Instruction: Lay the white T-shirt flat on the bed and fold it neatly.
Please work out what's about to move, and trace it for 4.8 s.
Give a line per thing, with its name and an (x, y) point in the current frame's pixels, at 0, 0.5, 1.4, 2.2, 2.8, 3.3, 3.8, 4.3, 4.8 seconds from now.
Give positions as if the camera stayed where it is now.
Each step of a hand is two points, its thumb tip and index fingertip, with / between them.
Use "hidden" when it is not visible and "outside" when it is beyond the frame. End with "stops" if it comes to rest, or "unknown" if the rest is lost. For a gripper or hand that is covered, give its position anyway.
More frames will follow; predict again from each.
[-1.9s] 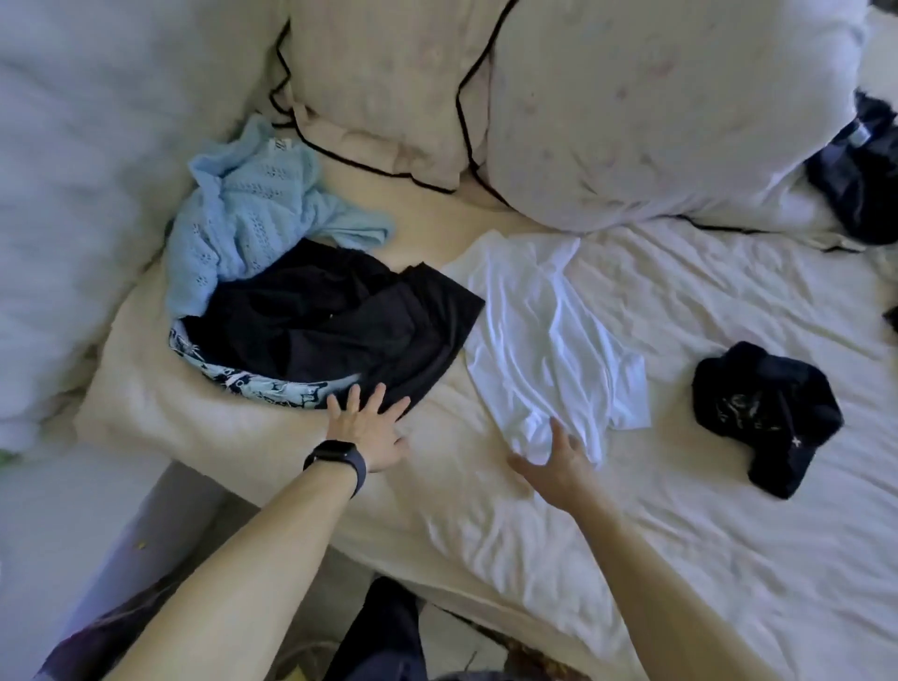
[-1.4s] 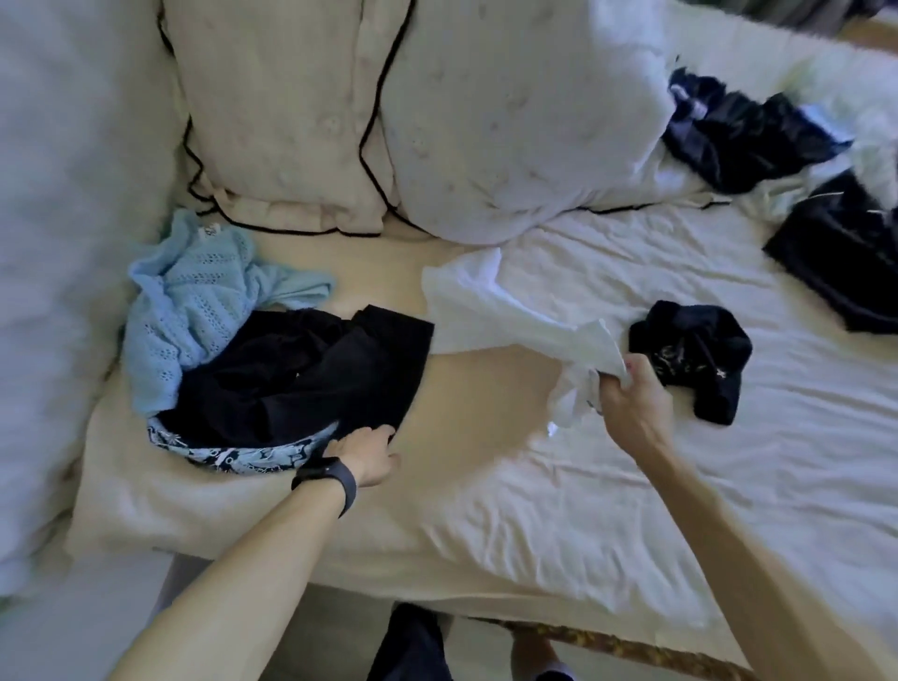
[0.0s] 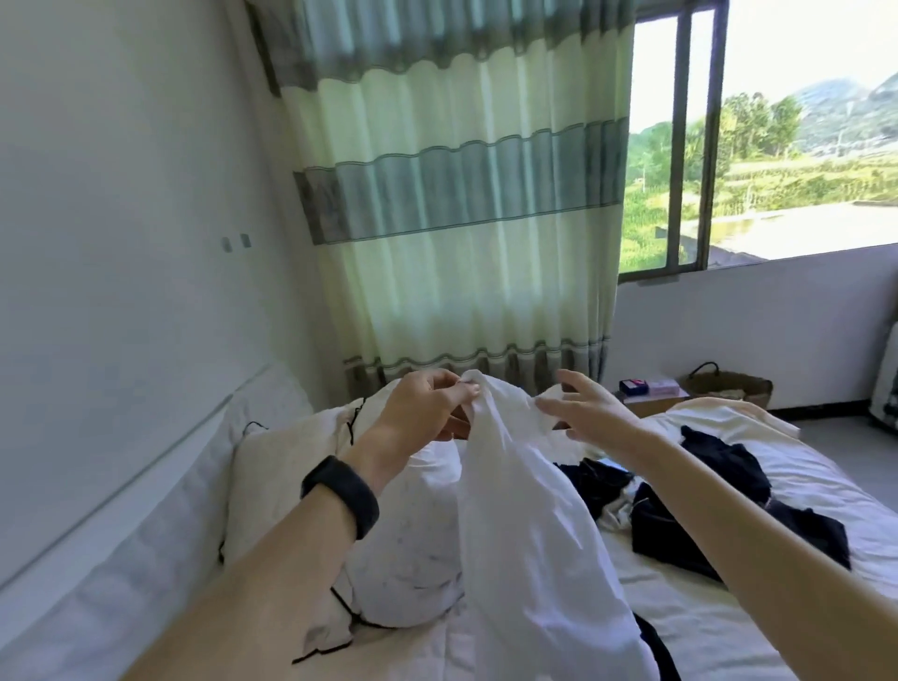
white T-shirt with red lettering: (533, 541) (464, 527) (392, 498) (433, 620) outside outside outside outside (356, 662)
left hand: (477, 387)/(473, 401) (456, 382)/(456, 369) (310, 335)/(301, 362) (364, 584)/(383, 571) (391, 673)/(400, 660) outside outside (374, 589)/(369, 603) (336, 573)/(334, 589)
right hand: (536, 402)/(551, 374) (479, 405)/(477, 411) (480, 369)/(473, 383) (503, 441)/(506, 457) (528, 535)/(519, 550) (513, 587)/(492, 589) (488, 629)/(537, 636) (469, 615)/(517, 630) (480, 605)/(490, 595)

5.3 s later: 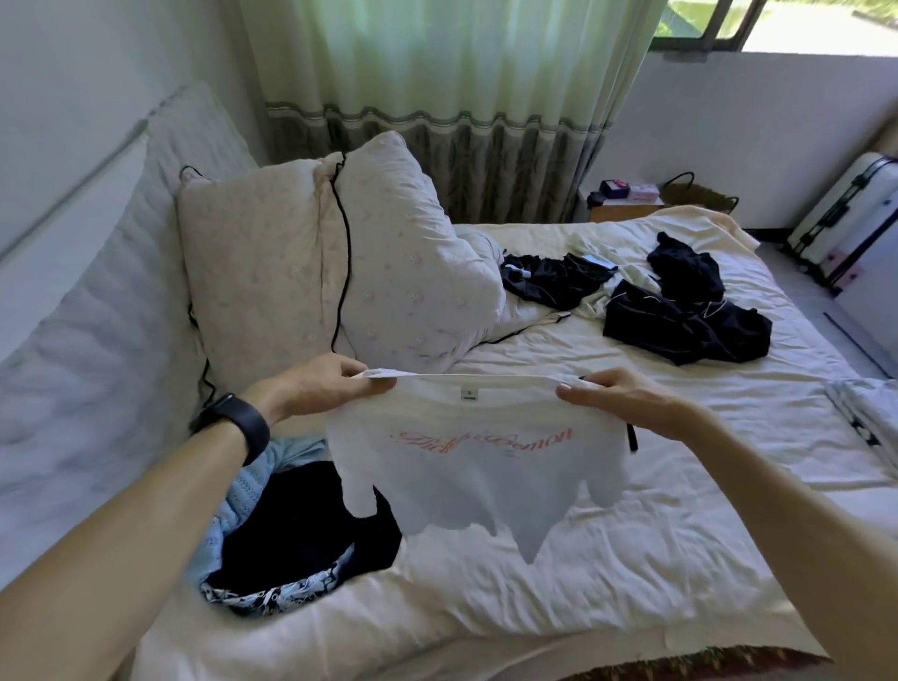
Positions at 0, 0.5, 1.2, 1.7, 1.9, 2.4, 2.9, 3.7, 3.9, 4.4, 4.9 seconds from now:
white T-shirt with red lettering: (474, 461) (509, 495) (605, 600) (510, 486) (494, 497) (489, 494) (492, 499) (497, 516) (499, 516) (500, 519) (496, 523)
left hand: (398, 375)/(372, 403) (381, 431)/(370, 448) (461, 533)/(423, 537) (426, 405)/(409, 424) (418, 418)/(410, 408) (434, 414)/(426, 419) (443, 480)/(434, 458) (428, 624)/(421, 634) (446, 641)/(426, 611) (430, 653)/(429, 647) (482, 576)/(474, 553)
right hand: (556, 388)/(573, 412) (640, 388)/(642, 401) (740, 509)/(740, 526) (579, 398)/(589, 410) (537, 414)/(547, 405) (518, 414)/(522, 415) (536, 475)/(548, 465) (595, 599)/(597, 603) (582, 625)/(591, 597) (602, 635)/(603, 628) (575, 573)/(578, 565)

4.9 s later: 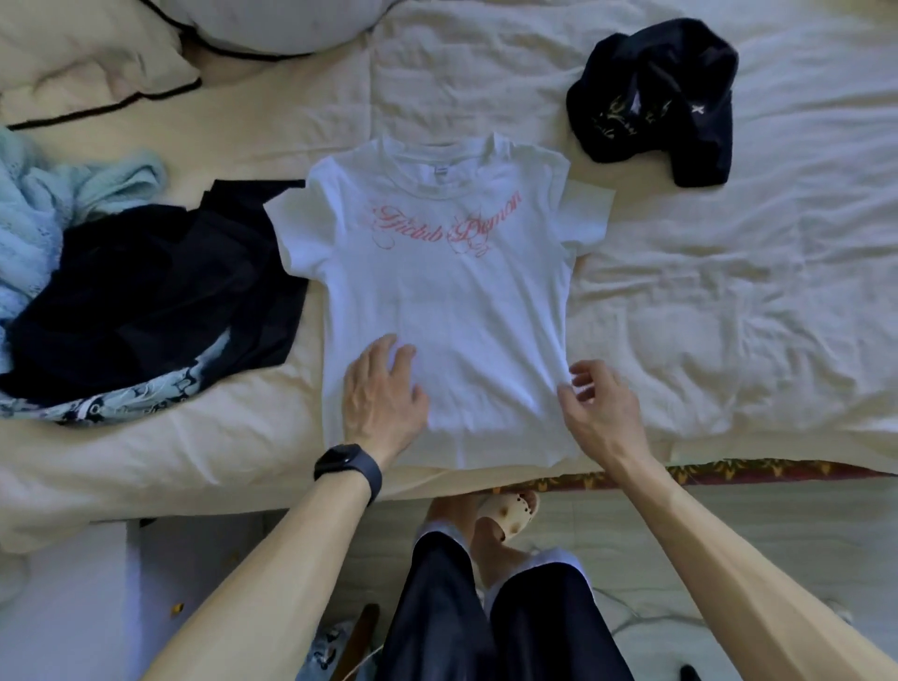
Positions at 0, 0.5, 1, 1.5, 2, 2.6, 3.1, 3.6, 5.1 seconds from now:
white T-shirt with red lettering: (446, 309) (458, 311) (489, 296) (510, 283) (521, 269) (467, 287) (466, 287) (467, 282) (408, 302)
left hand: (415, 383)/(407, 350) (527, 243)/(538, 205) (586, 188)/(579, 163) (599, 195)/(607, 181) (617, 179)/(616, 173) (513, 180)/(489, 173) (543, 165)/(539, 166) (520, 203)/(502, 189) (317, 256)/(262, 254)
right hand: (559, 385)/(567, 371) (590, 221)/(589, 225) (577, 243)/(601, 233) (599, 236)/(600, 251) (610, 257)/(614, 259) (561, 266)/(546, 293) (551, 266)/(555, 273) (535, 263)/(524, 296) (387, 249)/(394, 199)

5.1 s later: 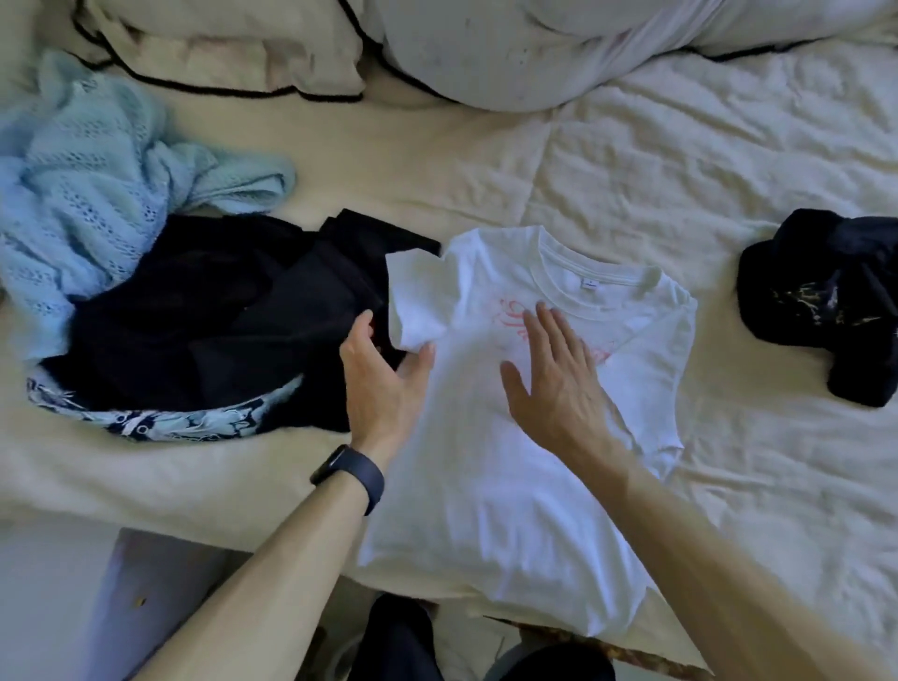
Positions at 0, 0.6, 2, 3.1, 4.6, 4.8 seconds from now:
white T-shirt with red lettering: (512, 428) (479, 414) (504, 415) (512, 414) (535, 428) (541, 429)
left hand: (433, 346)/(371, 314) (392, 317)/(383, 296) (426, 368)/(421, 329) (440, 336)/(427, 345) (472, 405)/(471, 354) (418, 501)/(390, 465)
right hand: (509, 362)/(533, 309) (411, 255)/(404, 242) (464, 252)/(490, 262) (494, 297)/(518, 303) (586, 554)/(639, 538) (604, 589)/(629, 590)

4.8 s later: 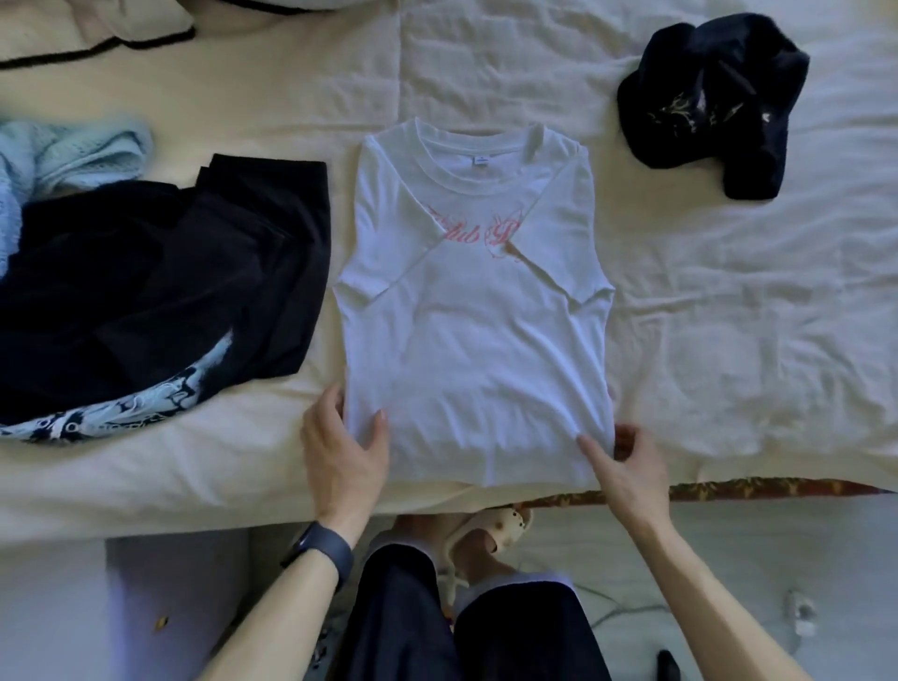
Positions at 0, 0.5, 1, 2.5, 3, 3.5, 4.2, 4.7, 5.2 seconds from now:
white T-shirt with red lettering: (477, 309) (486, 336) (499, 444) (496, 310) (496, 308) (500, 319) (495, 325) stops
left hand: (383, 414)/(346, 390) (348, 485)/(339, 482) (331, 602)/(335, 586) (378, 208)/(363, 224) (372, 350)/(352, 358) (339, 364)/(332, 384) (478, 311)/(483, 269) (523, 377)/(522, 326) (602, 425)/(603, 369)
right hand: (579, 436)/(603, 432) (626, 475)/(623, 488) (655, 586)/(650, 585) (626, 235)/(631, 245) (612, 383)/(616, 393) (649, 392)/(644, 411) (506, 313)/(524, 272) (534, 367)/(548, 320) (684, 381)/(692, 336)

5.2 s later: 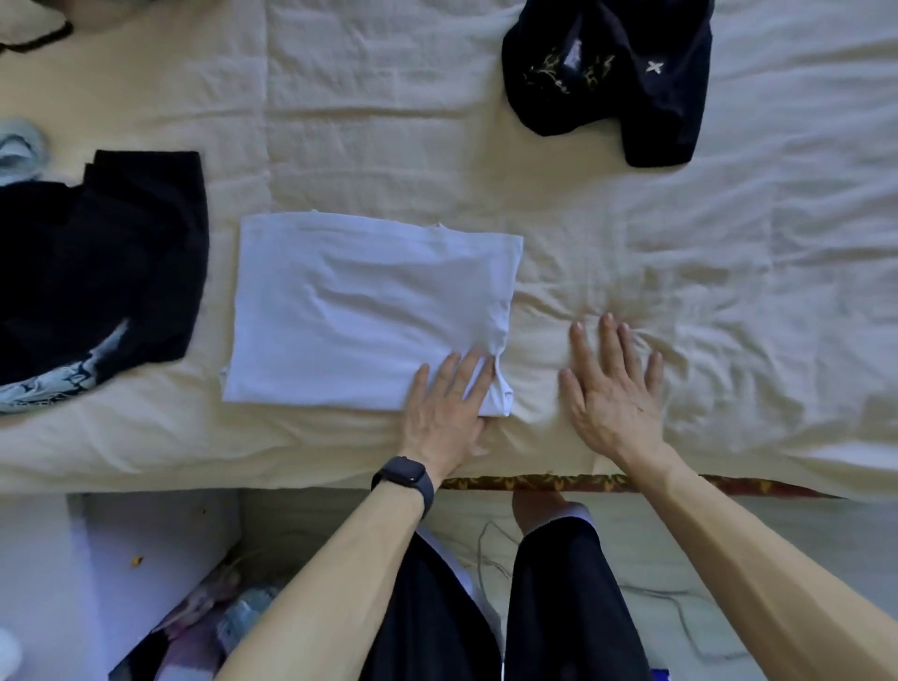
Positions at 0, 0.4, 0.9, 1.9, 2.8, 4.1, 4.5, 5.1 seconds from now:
white T-shirt with red lettering: (372, 312) (366, 305) (350, 301) (338, 321) (409, 333) (477, 325) outside hidden
left hand: (483, 413)/(487, 356) (445, 366)/(449, 360) (365, 369)/(363, 371) (229, 387)/(223, 384) (370, 436)/(360, 450) (405, 270)/(412, 247) unknown
right hand: (568, 371)/(583, 323) (530, 311)/(530, 325) (454, 265)/(453, 272) (226, 274)/(217, 253) (456, 365)/(462, 357) (579, 361)/(588, 350) unknown

